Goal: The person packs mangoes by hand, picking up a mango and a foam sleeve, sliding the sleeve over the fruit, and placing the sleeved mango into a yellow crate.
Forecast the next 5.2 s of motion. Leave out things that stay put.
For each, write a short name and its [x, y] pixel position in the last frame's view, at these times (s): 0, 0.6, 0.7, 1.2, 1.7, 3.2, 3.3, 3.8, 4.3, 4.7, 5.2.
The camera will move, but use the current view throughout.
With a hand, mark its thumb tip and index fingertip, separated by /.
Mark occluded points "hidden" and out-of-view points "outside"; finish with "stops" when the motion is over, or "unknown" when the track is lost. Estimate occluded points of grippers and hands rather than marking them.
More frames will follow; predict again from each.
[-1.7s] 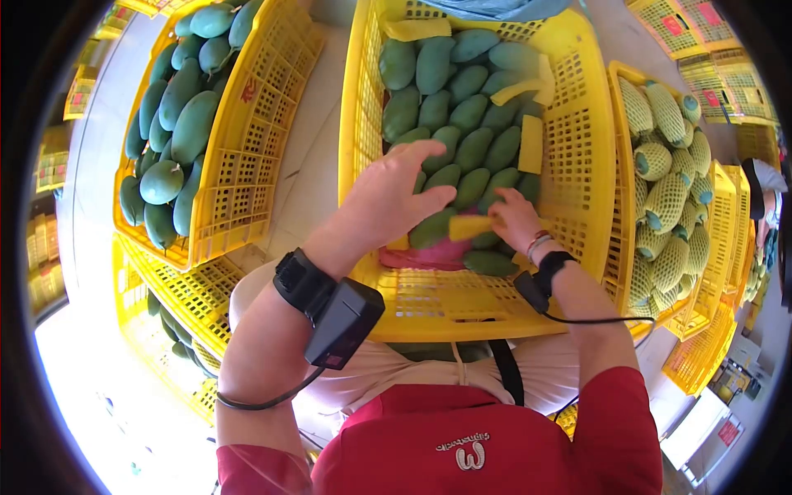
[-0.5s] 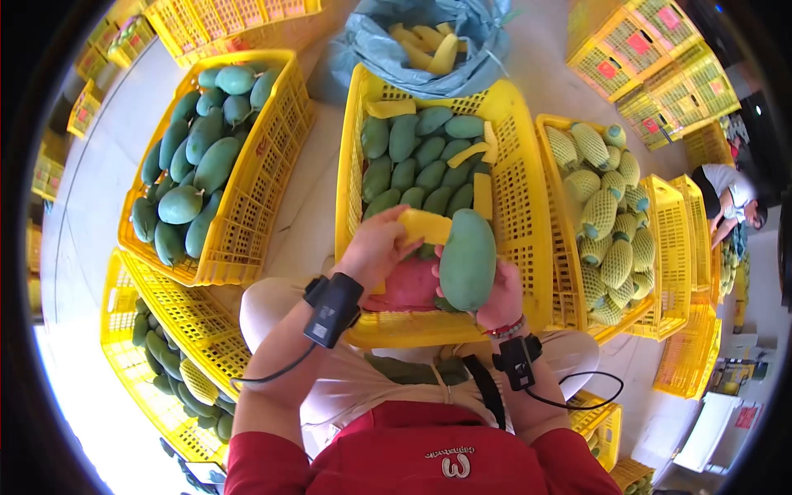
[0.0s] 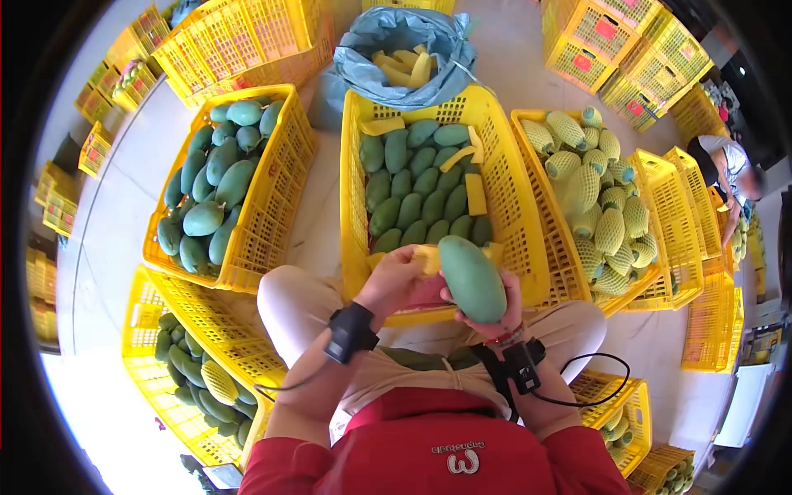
green mango: [471, 280] [468, 316] [467, 308] [503, 261] [526, 240] hidden hidden hidden hidden hidden hidden
yellow foam sleeve: [427, 259] [435, 255] [440, 241] [479, 223] [494, 242] hidden hidden hidden hidden hidden hidden
green mango: hidden hidden hidden hidden hidden [462, 273] [459, 273] [467, 231] [447, 289] [456, 294] [449, 258]
yellow foam sleeve: [494, 254] [494, 254] [494, 254] [494, 254] [494, 254] [415, 234] [416, 231] [420, 235] [426, 247] [434, 235] [448, 223]
left hand: [427, 263]/[437, 249] [437, 289]/[447, 278] [427, 270]/[433, 258] [478, 289]/[454, 235] [489, 268]/[466, 227] [414, 213]/[407, 211] [415, 208]/[411, 210] [399, 213]/[404, 214] [426, 248]/[427, 239] [437, 269]/[440, 261] [473, 286]/[447, 237]
right hand: [502, 266]/[456, 259] [458, 321]/[455, 271] [456, 314]/[452, 271] [487, 269]/[499, 240] [486, 281]/[488, 268] [457, 255]/[470, 248] [451, 257]/[468, 253] [477, 204]/[463, 205] [471, 280]/[448, 266] [458, 305]/[462, 265] [493, 258]/[490, 235]

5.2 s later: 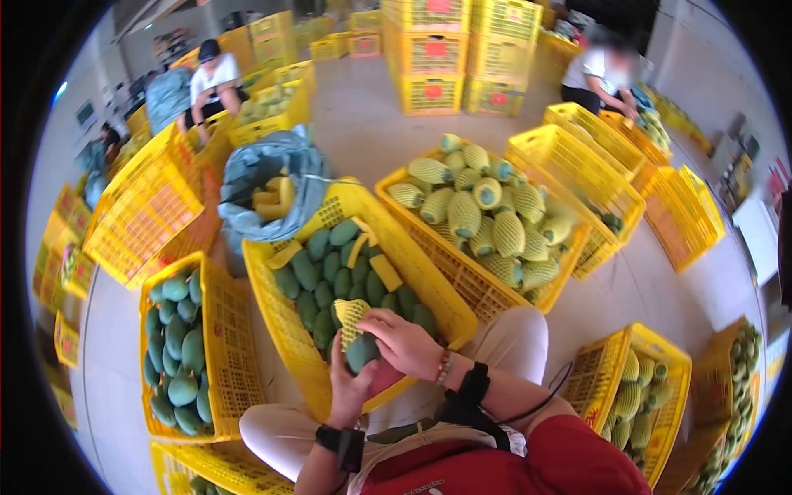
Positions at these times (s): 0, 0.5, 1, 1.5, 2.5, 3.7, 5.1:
green mango: [360, 346] [421, 271] [558, 203] hidden hidden hidden hidden
yellow foam sleeve: [351, 318] [403, 280] [558, 207] hidden hidden hidden hidden
green mango: [424, 358] [424, 358] [424, 358] [419, 362] [372, 317] [398, 369] [570, 242]
yellow foam sleeve: [338, 374] [338, 374] [338, 374] [338, 374] [350, 324] [344, 328] [575, 237]
left hand: [377, 362]/[346, 333] [436, 312]/[402, 272] [395, 330]/[386, 313] [371, 346]/[368, 343] [334, 326]/[340, 323] [351, 356]/[352, 346] [452, 324]/[439, 287]
right hand: [381, 334]/[366, 318] [431, 296]/[442, 261] [554, 201]/[571, 194] [408, 338]/[403, 331] [372, 308]/[371, 292] [387, 378]/[371, 349] [578, 240]/[585, 236]

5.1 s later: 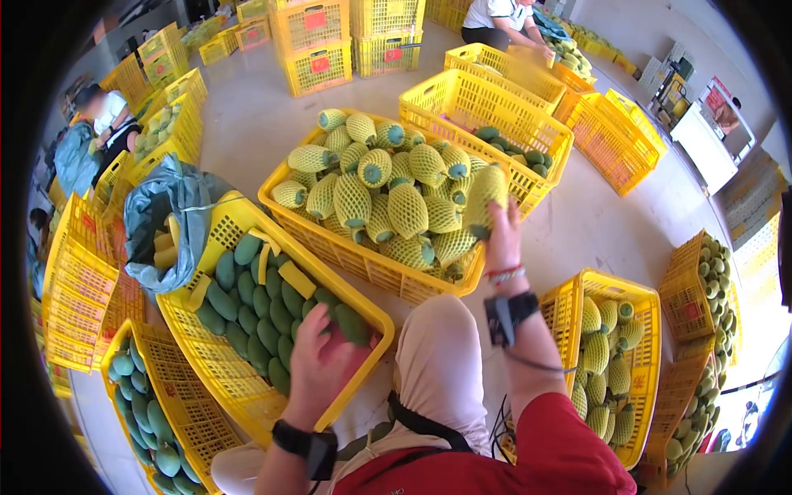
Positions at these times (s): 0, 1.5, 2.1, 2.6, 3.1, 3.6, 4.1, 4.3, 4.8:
green mango: [351, 325] [344, 332] [258, 364] [291, 371] [292, 430] [294, 416] [242, 411] [257, 410] [246, 391]
yellow foam sleeve: [297, 280] [292, 341] [292, 342] [287, 364] [289, 370] [271, 348] [258, 345] [273, 342] [284, 352]
left hand: [346, 352]/[321, 313] [262, 342]/[266, 346] [249, 352]/[270, 348] [246, 389]/[260, 378] [262, 402]/[255, 393] [264, 415]/[257, 406] [284, 433]/[231, 393] [297, 429]/[244, 393] [279, 407]/[249, 393]
right hand: [488, 205]/[499, 196] [347, 332]/[341, 329] [279, 357]/[250, 357] [304, 357]/[291, 352] [295, 403]/[280, 401] [296, 414]/[278, 383] [273, 396]/[245, 378] [262, 369]/[244, 365] [287, 414]/[270, 403]

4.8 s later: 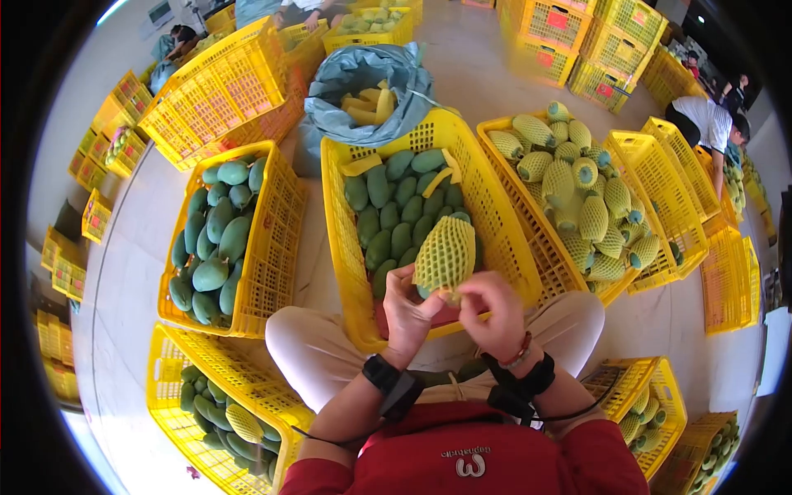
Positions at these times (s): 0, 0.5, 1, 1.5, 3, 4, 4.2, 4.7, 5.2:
green mango: [445, 256] [446, 284] [540, 300] [637, 469] hidden hidden hidden hidden hidden
yellow foam sleeve: [445, 256] [446, 284] [540, 300] [637, 469] hidden hidden hidden hidden hidden
green mango: [377, 186] [377, 186] [377, 186] [377, 186] [377, 186] [377, 183] [376, 181] [423, 229] [466, 308]
yellow foam sleeve: [437, 181] [437, 181] [437, 181] [437, 181] [437, 181] [347, 240] [348, 231] [360, 239] [405, 260]
left hand: [447, 291]/[415, 265] [426, 264]/[445, 260] [517, 300]/[510, 276] [477, 251]/[471, 239] [372, 217]/[374, 212] [346, 201]/[345, 201] [334, 191]/[342, 196] [355, 216]/[364, 216] [428, 279]/[431, 272]
right hand: [470, 298]/[472, 278] [445, 335]/[467, 262] [532, 334]/[562, 273] [636, 466]/[643, 476] [487, 185]/[489, 171] [376, 191]/[388, 183] [369, 187]/[388, 179] [434, 217]/[415, 214] [465, 307]/[457, 277]

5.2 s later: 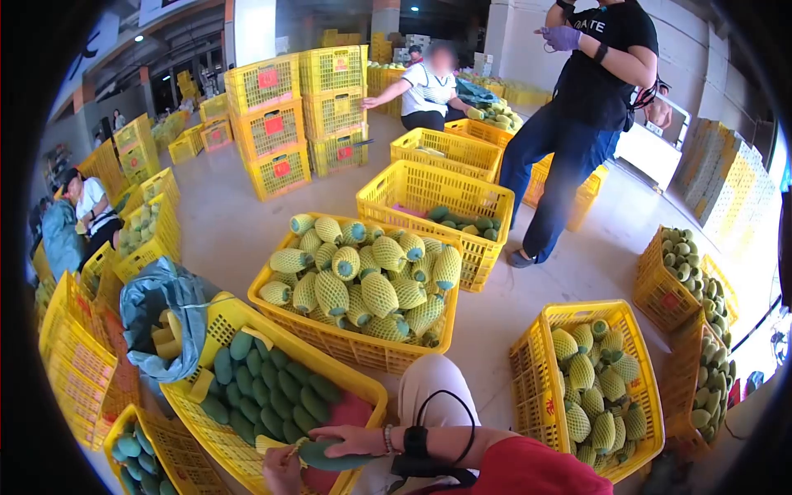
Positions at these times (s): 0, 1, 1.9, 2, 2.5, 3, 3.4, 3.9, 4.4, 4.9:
green mango: [334, 453] [291, 454] [428, 310] [428, 325] stops
yellow foam sleeve: [275, 447] [275, 433] [429, 311] [429, 326] stops
green mango: [224, 365] [224, 365] [224, 365] [224, 365] [224, 365] [224, 365] [234, 364] [230, 354] [293, 450] [331, 476]
yellow foam sleeve: [257, 338] [257, 338] [257, 338] [257, 338] [257, 338] [249, 333] [248, 407] [271, 419] [276, 435] [284, 461]
left hand: [290, 456]/[288, 450] [310, 466]/[278, 450] [294, 413]/[273, 396] [284, 421]/[269, 409] [258, 435]/[253, 435] [228, 399]/[228, 399] [240, 408]/[242, 409] [251, 425]/[258, 422] [285, 445]/[282, 439] [306, 475]/[306, 464]
right hand: [327, 457]/[309, 437] [291, 431]/[278, 426] [440, 316]/[425, 287] [445, 327]/[420, 315] [326, 376]/[304, 362] [249, 347]/[244, 331] [227, 370]/[236, 363] [239, 350]/[238, 350] [301, 433]/[290, 442] [329, 468]/[304, 453]

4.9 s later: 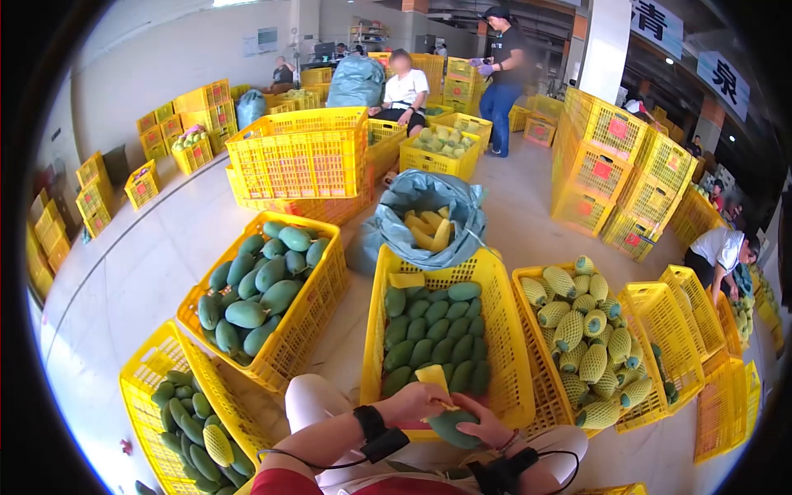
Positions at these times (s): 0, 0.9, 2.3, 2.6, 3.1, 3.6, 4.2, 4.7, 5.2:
green mango: [455, 427] [443, 387] [513, 376] [577, 413] hidden hidden hidden hidden hidden
yellow foam sleeve: [434, 385] [448, 363] [506, 379] [568, 410] hidden hidden hidden hidden hidden
green mango: [395, 301] [395, 301] [395, 301] [395, 301] [395, 301] [395, 301] [395, 301] [396, 298] [443, 322]
yellow foam sleeve: [406, 280] [406, 280] [406, 280] [406, 280] [406, 280] [406, 280] [406, 280] [409, 275] [419, 308]
left hand: [439, 408]/[449, 403] [450, 411]/[431, 367] [505, 399]/[506, 361] [511, 397]/[513, 371] [448, 360]/[444, 354] [404, 357]/[403, 352] [406, 282]/[399, 280] [401, 275]/[397, 267] [416, 304]/[411, 299]
right hand: [460, 422]/[455, 396] [468, 379]/[462, 365] [499, 403]/[522, 364] [559, 430]/[588, 397] unknown

